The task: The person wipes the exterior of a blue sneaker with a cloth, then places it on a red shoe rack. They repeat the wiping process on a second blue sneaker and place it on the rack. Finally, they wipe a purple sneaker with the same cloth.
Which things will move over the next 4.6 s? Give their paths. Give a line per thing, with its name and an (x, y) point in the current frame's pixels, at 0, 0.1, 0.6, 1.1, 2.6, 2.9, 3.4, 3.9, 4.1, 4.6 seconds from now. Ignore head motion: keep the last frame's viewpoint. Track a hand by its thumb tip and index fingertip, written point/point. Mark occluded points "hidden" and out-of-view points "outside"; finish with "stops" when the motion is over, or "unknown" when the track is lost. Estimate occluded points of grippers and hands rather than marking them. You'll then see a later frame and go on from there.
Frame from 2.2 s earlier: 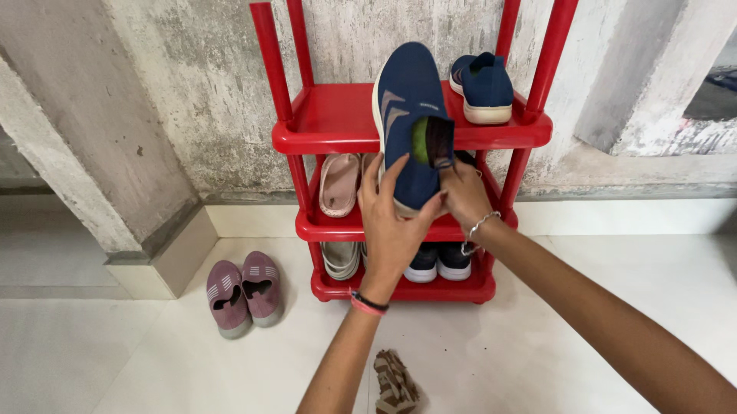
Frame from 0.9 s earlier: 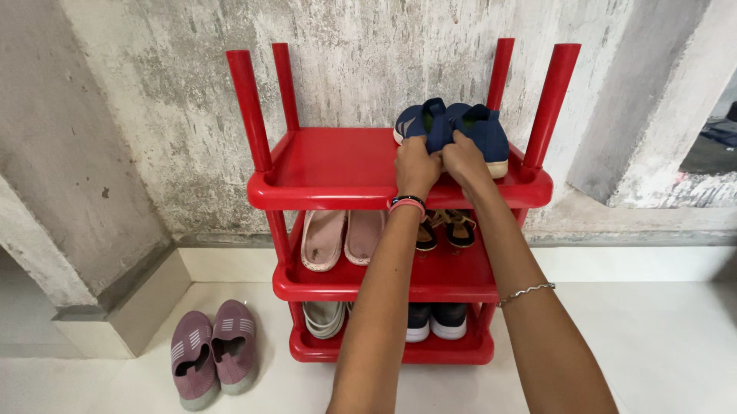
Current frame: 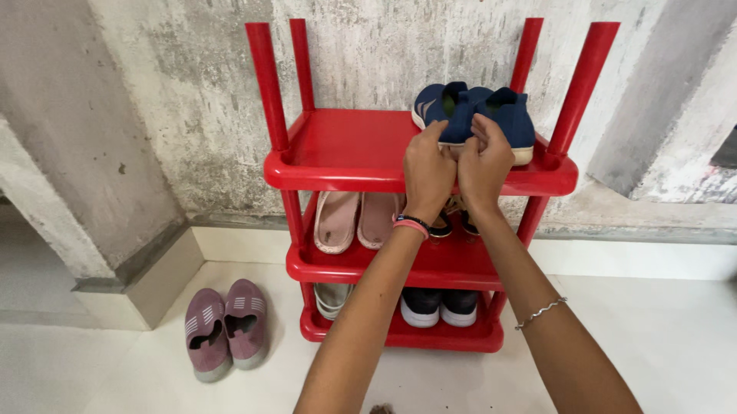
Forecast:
blue sneaker: (444, 114) (438, 134) stops
purple sneaker with white stripes: (245, 322) (245, 322) (245, 322) (245, 322) (274, 388) (268, 397) (262, 382) (281, 398) (277, 400) outside
brown patterned cloth: (381, 409) (381, 409) (381, 409) (381, 409) (281, 367) (261, 363) (246, 389) (229, 338) (224, 337) (239, 347)
left hand: (443, 147)/(443, 121) (433, 156)/(433, 129) (315, 229)/(310, 208) (248, 321)/(239, 311) (276, 413)/outside (265, 382)/(270, 384) (208, 405)/(245, 380) (250, 392)/(263, 374) (247, 390)/(265, 370) (256, 401)/(270, 388)
right hand: (476, 137)/(476, 114) (464, 145)/(468, 117) (334, 227)/(327, 192) (252, 328)/(244, 304) (264, 338)/(265, 340) (269, 328)/(263, 332) (250, 386)/(243, 370) (250, 347)/(230, 337) (248, 348)/(233, 329) (260, 353)/(245, 349)

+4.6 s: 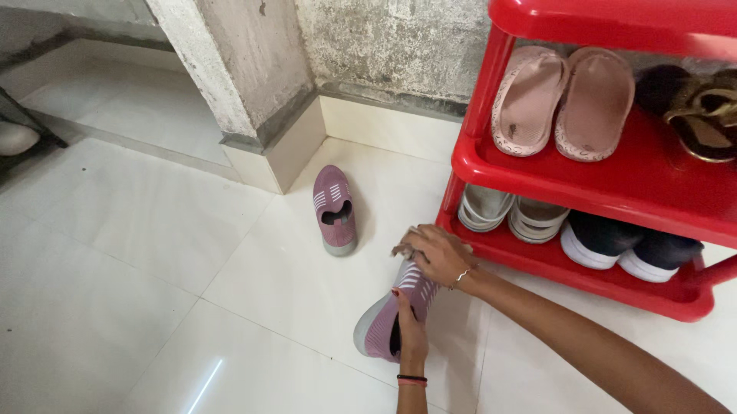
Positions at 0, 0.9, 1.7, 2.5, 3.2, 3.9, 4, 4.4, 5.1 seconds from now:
purple sneaker with white stripes: (397, 305) (516, 345) (570, 354) (547, 338) (566, 338) (570, 326) (556, 359) (508, 351) (513, 359)
brown patterned cloth: (408, 244) (539, 271) (607, 285) (593, 346) (598, 381) (603, 385) (606, 335) (600, 356) (616, 318)
left hand: (396, 292)/(404, 281) (470, 330)/(496, 315) (519, 341)/(547, 324) (507, 332)/(531, 316) (508, 350)/(548, 335) (519, 342)/(542, 325) (525, 348)/(545, 329) (546, 348)/(537, 333) (544, 363)/(537, 361)
right hand: (419, 253)/(403, 244) (547, 283)/(513, 259) (601, 300)/(590, 259) (578, 347)/(581, 315) (580, 411)/(560, 355) (572, 401)/(556, 352) (589, 350)/(576, 297) (586, 361)/(557, 338) (609, 321)/(580, 298)

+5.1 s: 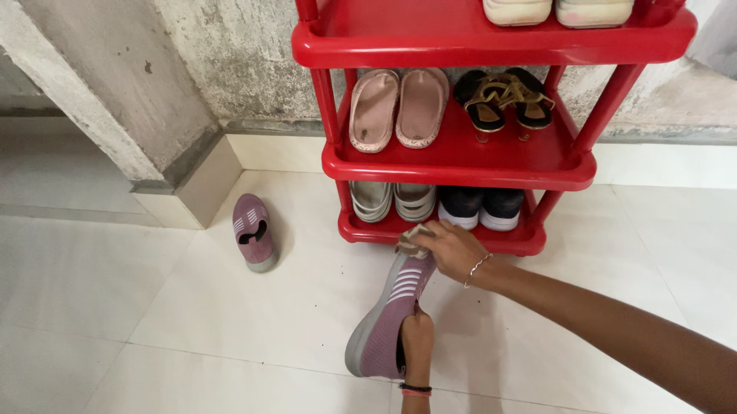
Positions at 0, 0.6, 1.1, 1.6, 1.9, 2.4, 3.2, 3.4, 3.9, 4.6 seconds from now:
purple sneaker with white stripes: (394, 307) (384, 320) (400, 314) (406, 305) (399, 308) (400, 307) (376, 299) (382, 298) (375, 280) (394, 284)
brown patterned cloth: (415, 240) (393, 272) (397, 277) (404, 235) (397, 264) (396, 235) (412, 304) (403, 268) (430, 354) (392, 206)
left hand: (417, 303)/(417, 305) (408, 298)/(415, 299) (362, 293)/(390, 284) (361, 302)/(389, 284) (360, 302)/(384, 285) (363, 307)/(380, 293) (343, 318)/(364, 294) (352, 315)/(374, 289) (348, 298)/(367, 276) (353, 284)/(384, 265)
right hand: (432, 251)/(412, 240) (410, 282)/(389, 275) (410, 304)/(388, 288) (409, 240)/(393, 228) (414, 290)/(390, 270) (413, 257)/(396, 237) (410, 307)/(406, 284) (409, 288)/(402, 261) (424, 342)/(420, 311) (391, 222)/(399, 191)

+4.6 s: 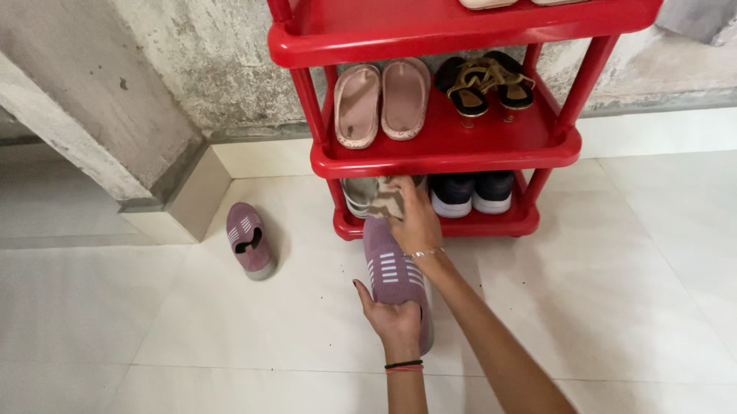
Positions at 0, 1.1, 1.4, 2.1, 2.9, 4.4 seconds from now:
purple sneaker with white stripes: (395, 276) (411, 306) (421, 281) (381, 312) (376, 305) (406, 286)
brown patterned cloth: (386, 199) (450, 261) (442, 294) (374, 273) (433, 266) (437, 243)
left hand: (355, 280)/(384, 259) (371, 317)/(402, 302) (387, 296)/(423, 281) (417, 309)/(415, 307) (406, 307)/(402, 312) (360, 294)/(394, 280)
right hand: (386, 215)/(392, 184) (450, 274)/(458, 252) (444, 309)/(447, 292) (383, 288)/(375, 261) (442, 279)/(436, 259) (439, 256)/(440, 243)

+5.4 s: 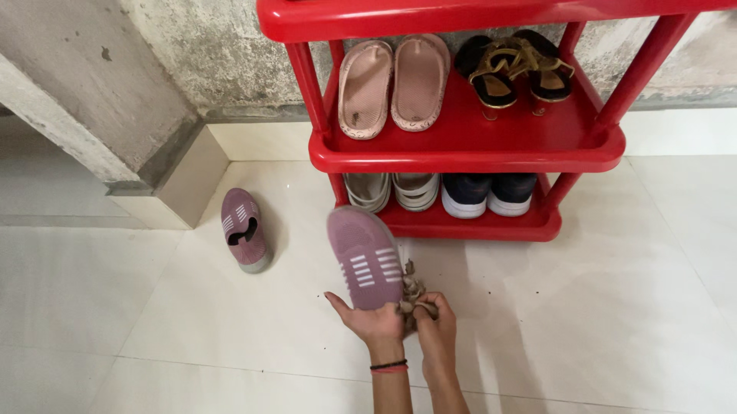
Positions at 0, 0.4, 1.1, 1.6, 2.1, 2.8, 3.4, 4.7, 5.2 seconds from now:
purple sneaker with white stripes: (367, 265) (385, 273) (375, 290) (411, 288) (407, 294) (426, 299) (398, 321) (399, 335) (411, 321)
brown patterned cloth: (413, 298) (420, 283) (431, 311) (453, 263) (439, 289) (367, 309) (452, 273) (407, 301) (435, 274)
left hand: (326, 293)/(359, 265) (347, 296)/(376, 272) (356, 303)/(364, 286) (409, 296)/(416, 285) (422, 299)/(427, 300) (437, 320)/(436, 317) (433, 328)/(430, 323) (437, 333)/(438, 329) (390, 314)/(415, 302)
right hand: (417, 309)/(416, 301) (425, 287)/(423, 277) (435, 308)/(430, 302) (448, 286)/(448, 269) (440, 287)/(441, 271) (354, 350)/(349, 345) (450, 283)/(445, 265) (414, 320)/(400, 308) (429, 314)/(421, 289)

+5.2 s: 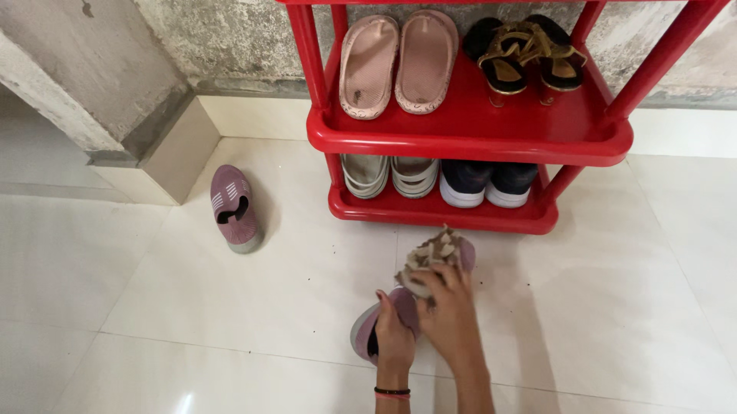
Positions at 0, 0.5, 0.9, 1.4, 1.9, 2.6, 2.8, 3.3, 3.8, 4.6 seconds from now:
purple sneaker with white stripes: (401, 304) (409, 288) (371, 261) (377, 260) (360, 260) (368, 274) (375, 278) (403, 261) (366, 230) (366, 281)
brown patterned cloth: (430, 258) (458, 233) (409, 309) (400, 245) (396, 263) (433, 300) (430, 318) (378, 267) (402, 304) (404, 232)
left hand: (380, 296)/(406, 284) (353, 292)/(390, 273) (340, 279)/(354, 262) (378, 276)/(379, 265) (367, 273)/(367, 260) (374, 283)/(371, 267) (376, 281)/(377, 267) (393, 255)/(393, 244) (367, 238)/(359, 228) (410, 286)/(411, 277)
right hand: (421, 298)/(415, 272) (451, 263)/(448, 243) (417, 327)/(406, 308) (407, 273)/(396, 244) (399, 273)/(396, 248) (441, 296)/(434, 284) (439, 297)/(428, 285) (427, 287)/(410, 274) (406, 295)/(395, 291) (407, 242)/(402, 225)

